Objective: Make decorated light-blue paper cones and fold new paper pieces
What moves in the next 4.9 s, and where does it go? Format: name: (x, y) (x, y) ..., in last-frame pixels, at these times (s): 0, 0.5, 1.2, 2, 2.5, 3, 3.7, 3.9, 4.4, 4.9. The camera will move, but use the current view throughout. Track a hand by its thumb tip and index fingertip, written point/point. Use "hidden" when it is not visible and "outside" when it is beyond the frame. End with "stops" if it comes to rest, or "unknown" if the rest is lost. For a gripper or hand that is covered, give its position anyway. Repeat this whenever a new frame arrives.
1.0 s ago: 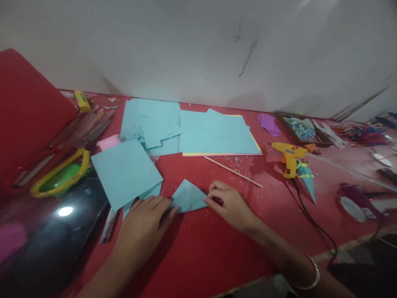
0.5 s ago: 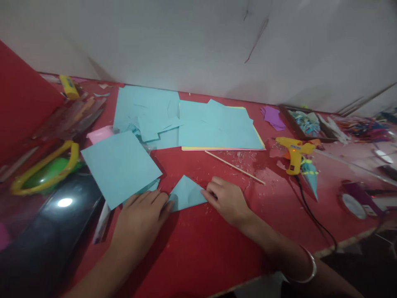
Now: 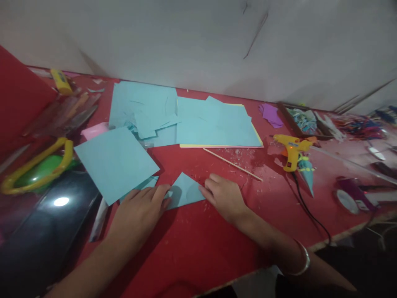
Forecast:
light-blue folded paper triangle: (184, 192) (184, 192) (185, 189) (184, 194) (184, 191) (191, 189) (191, 187) (192, 187) (191, 188) (185, 191)
left hand: (167, 196)/(166, 194) (143, 201)/(175, 190) unknown
right hand: (200, 186)/(208, 192) (201, 185)/(207, 191) (202, 185)/(207, 189) (199, 198)/(189, 189) (182, 241)/(171, 210) (212, 211)/(201, 199) (218, 205)/(207, 199) (226, 202)/(214, 194) (234, 198)/(221, 192) (199, 196)/(194, 182)

